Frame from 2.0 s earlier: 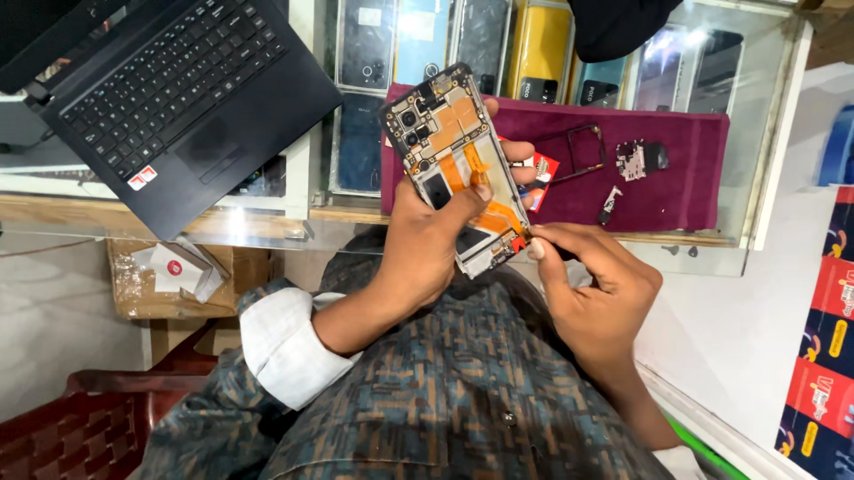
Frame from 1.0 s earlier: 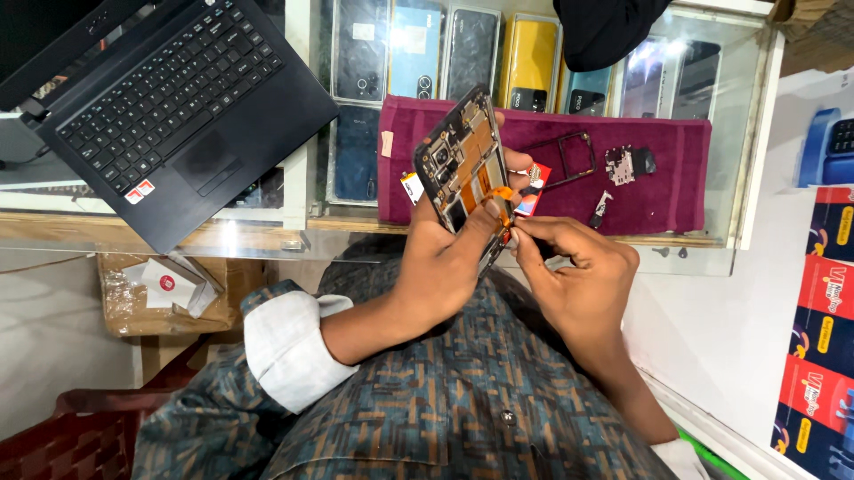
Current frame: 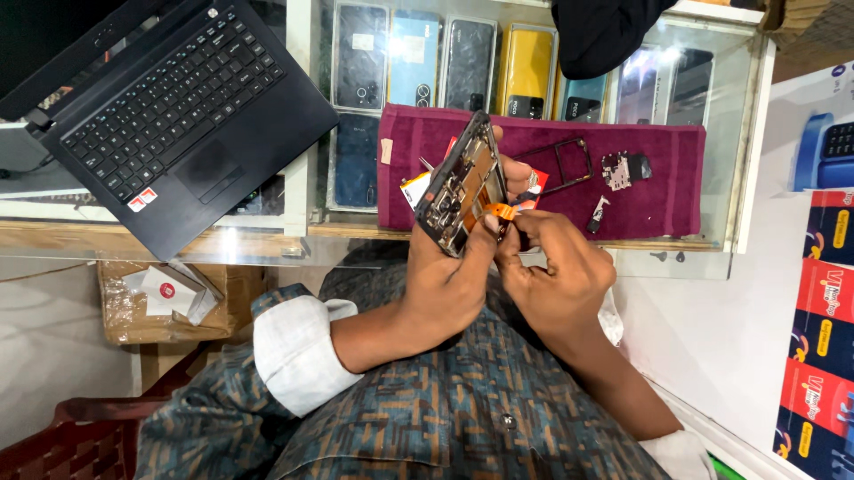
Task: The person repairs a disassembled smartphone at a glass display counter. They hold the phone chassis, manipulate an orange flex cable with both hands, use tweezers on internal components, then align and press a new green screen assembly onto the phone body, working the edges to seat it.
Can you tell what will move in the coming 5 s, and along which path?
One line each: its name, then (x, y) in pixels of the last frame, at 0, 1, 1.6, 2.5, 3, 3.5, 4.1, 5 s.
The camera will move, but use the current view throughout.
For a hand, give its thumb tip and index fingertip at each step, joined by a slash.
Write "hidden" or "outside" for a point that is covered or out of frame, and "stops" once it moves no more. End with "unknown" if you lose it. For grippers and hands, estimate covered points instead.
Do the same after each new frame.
disassembled smartphone chassis: (464, 191) (455, 127) (444, 82) (447, 56) (456, 42) (470, 25) (477, 6) (509, 61)
orange flex cable: (498, 212) (499, 179) (489, 161) (482, 137) (478, 125) (484, 108) (502, 103) (524, 133)
left hand: (486, 215)/(487, 146) (492, 173)/(486, 100) (478, 145)/(479, 37) (455, 100)/(488, 21) (448, 114)/(486, 17) (458, 93)/outside (473, 83)/outside (473, 33)/(532, 46)
right hand: (509, 225)/(523, 217) (513, 189)/(529, 179) (550, 196)/(543, 184) (540, 189)/(547, 170) (527, 182)/(537, 157) (525, 165)/(539, 143) (541, 161)/(556, 132) (534, 95)/(540, 82)

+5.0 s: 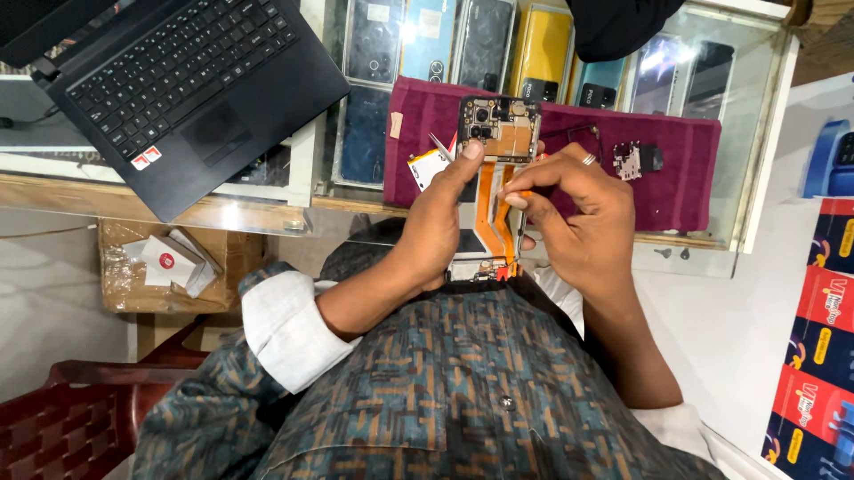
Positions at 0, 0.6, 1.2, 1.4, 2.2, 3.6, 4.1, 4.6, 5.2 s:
disassembled smartphone chassis: (491, 189) (499, 193) (484, 193) (478, 196) (380, 194) (398, 182) stops
orange flex cable: (503, 221) (509, 218) (560, 204) (568, 204) (554, 212) (571, 205) (580, 210) (576, 238) (565, 253)
left hand: (468, 147)/(514, 146) (476, 148)/(528, 156) (494, 185)/(517, 163) (482, 181)/(505, 160) (388, 174)/(381, 164) (477, 198)/(482, 194) (548, 241)/(545, 235) (543, 246)/(534, 239) (516, 252)/(512, 241)
right hand: (512, 193)/(516, 186) (523, 184)/(529, 171) (589, 181)/(616, 179) (596, 188)/(626, 183) (569, 199)/(578, 189) (594, 184)/(605, 174) (612, 202)/(617, 194) (547, 232)/(551, 209) (528, 251)/(536, 237)

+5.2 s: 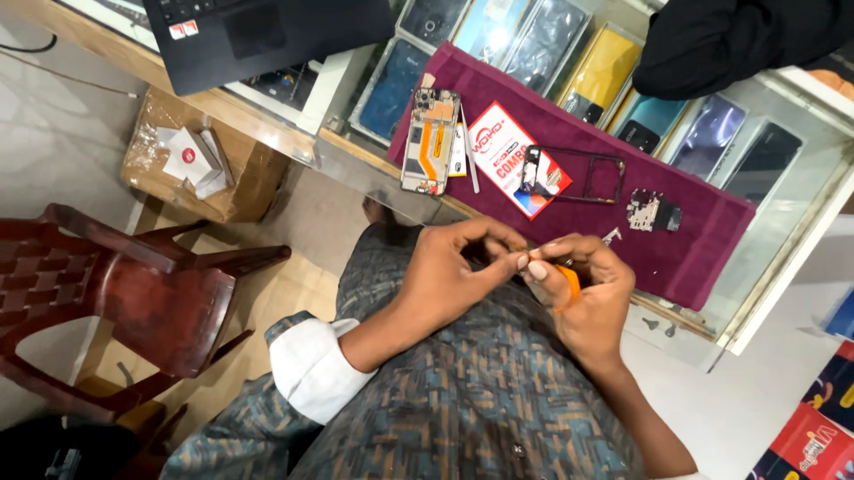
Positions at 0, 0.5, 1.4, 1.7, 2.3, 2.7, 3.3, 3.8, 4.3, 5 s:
orange flex cable: (570, 277) (598, 281) (641, 347) (600, 375) (604, 402) (596, 406) (597, 415) (605, 416) (584, 420) (595, 411)
left hand: (522, 256)/(522, 244) (536, 259)/(539, 250) (570, 304)/(575, 298) (574, 324)/(576, 320) (582, 348)/(583, 340) (579, 340)/(592, 341) (586, 351)/(597, 354) (586, 353)/(593, 355) (579, 342)/(591, 355) (580, 350)/(585, 356)
right hand: (535, 263)/(548, 253) (558, 263)/(571, 243) (595, 324)/(600, 305) (746, 450)/(649, 311) (604, 341)/(601, 313) (615, 345)/(608, 324) (630, 359)/(613, 340) (633, 356)/(613, 338) (628, 359)/(612, 338) (620, 351)/(604, 334)

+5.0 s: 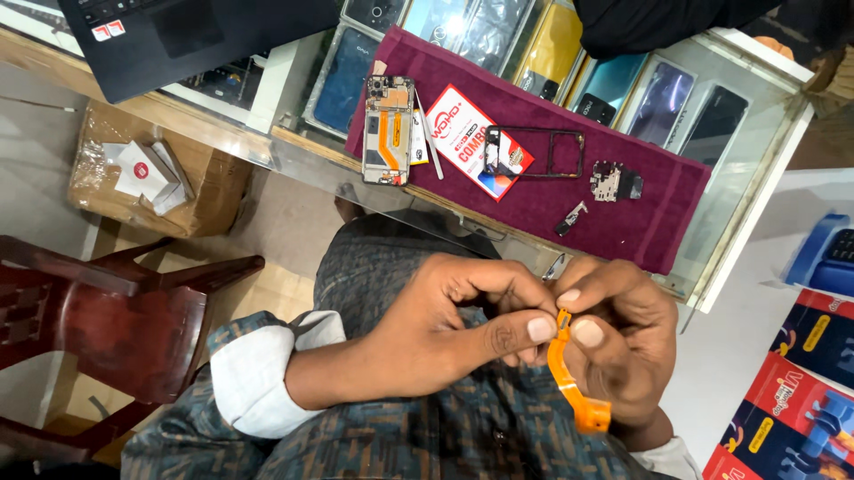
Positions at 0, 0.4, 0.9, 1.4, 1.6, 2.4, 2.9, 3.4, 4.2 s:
orange flex cable: (567, 385) (573, 387) (540, 367) (486, 276) (473, 266) (455, 247) (429, 215) (444, 197) (431, 186)
left hand: (545, 326)/(553, 332) (540, 332)/(548, 330) (525, 305)/(524, 306) (507, 287)/(517, 272) (501, 291)/(509, 267) (458, 255)/(479, 235) (432, 226)/(453, 199) (431, 208)/(458, 195) (404, 221)/(419, 220)
right hand: (587, 323)/(571, 308) (578, 318)/(565, 300) (552, 308)/(545, 283) (532, 285)/(549, 285) (524, 283)/(544, 290) (504, 264)/(524, 261) (491, 237)/(504, 229) (481, 178)/(498, 161) (461, 147)/(473, 135)

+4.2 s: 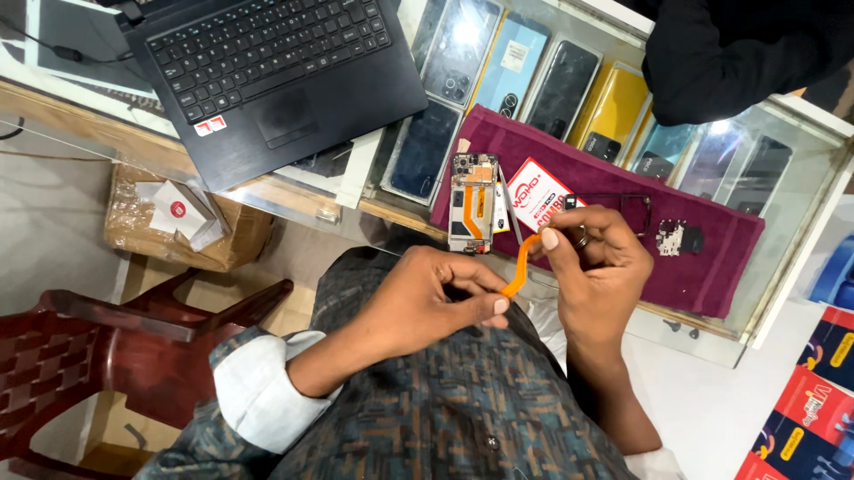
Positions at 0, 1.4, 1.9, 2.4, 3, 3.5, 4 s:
orange flex cable: (520, 267) (500, 237) (505, 238) (504, 238) (511, 260) (514, 248) (509, 252)
left hand: (500, 303)/(510, 297) (494, 268)/(500, 253) (493, 264)/(500, 253) (494, 268)/(500, 254) (496, 278)/(497, 270) (498, 275)/(499, 267) (499, 281)/(498, 279)
right hand: (547, 229)/(558, 219) (504, 260)/(513, 245) (505, 252)/(520, 241) (506, 261)/(515, 249) (517, 269)/(525, 258) (521, 268)/(526, 253) (508, 271)/(519, 263)

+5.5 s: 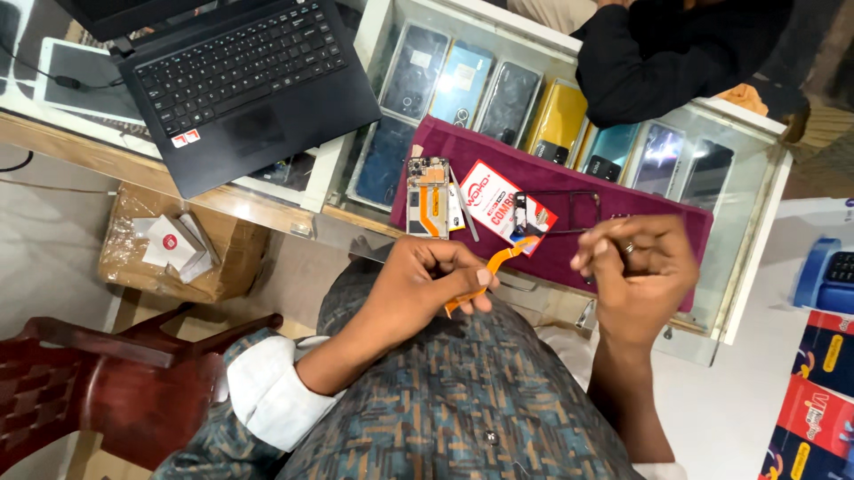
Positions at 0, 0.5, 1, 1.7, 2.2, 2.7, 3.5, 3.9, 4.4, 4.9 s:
orange flex cable: (491, 267) (515, 266) (515, 253) (517, 257) (558, 281) (560, 278) (554, 268) (533, 271) (498, 264) (469, 268)
left hand: (485, 273)/(493, 279) (511, 277)/(511, 287) (513, 261)/(518, 265) (515, 269)/(520, 271) (550, 293)/(553, 294) (549, 297)/(554, 280) (535, 266)/(534, 254) (516, 256)/(518, 220) (485, 236)/(491, 206) (461, 232)/(472, 212)
right hand: (604, 236)/(613, 239) (591, 262)/(594, 250) (633, 307)/(619, 283) (621, 324)/(624, 294) (565, 297)/(555, 282) (575, 261)/(566, 264) (581, 276)/(572, 269) (539, 301)/(534, 291) (496, 293)/(505, 283) (467, 295)/(483, 286)

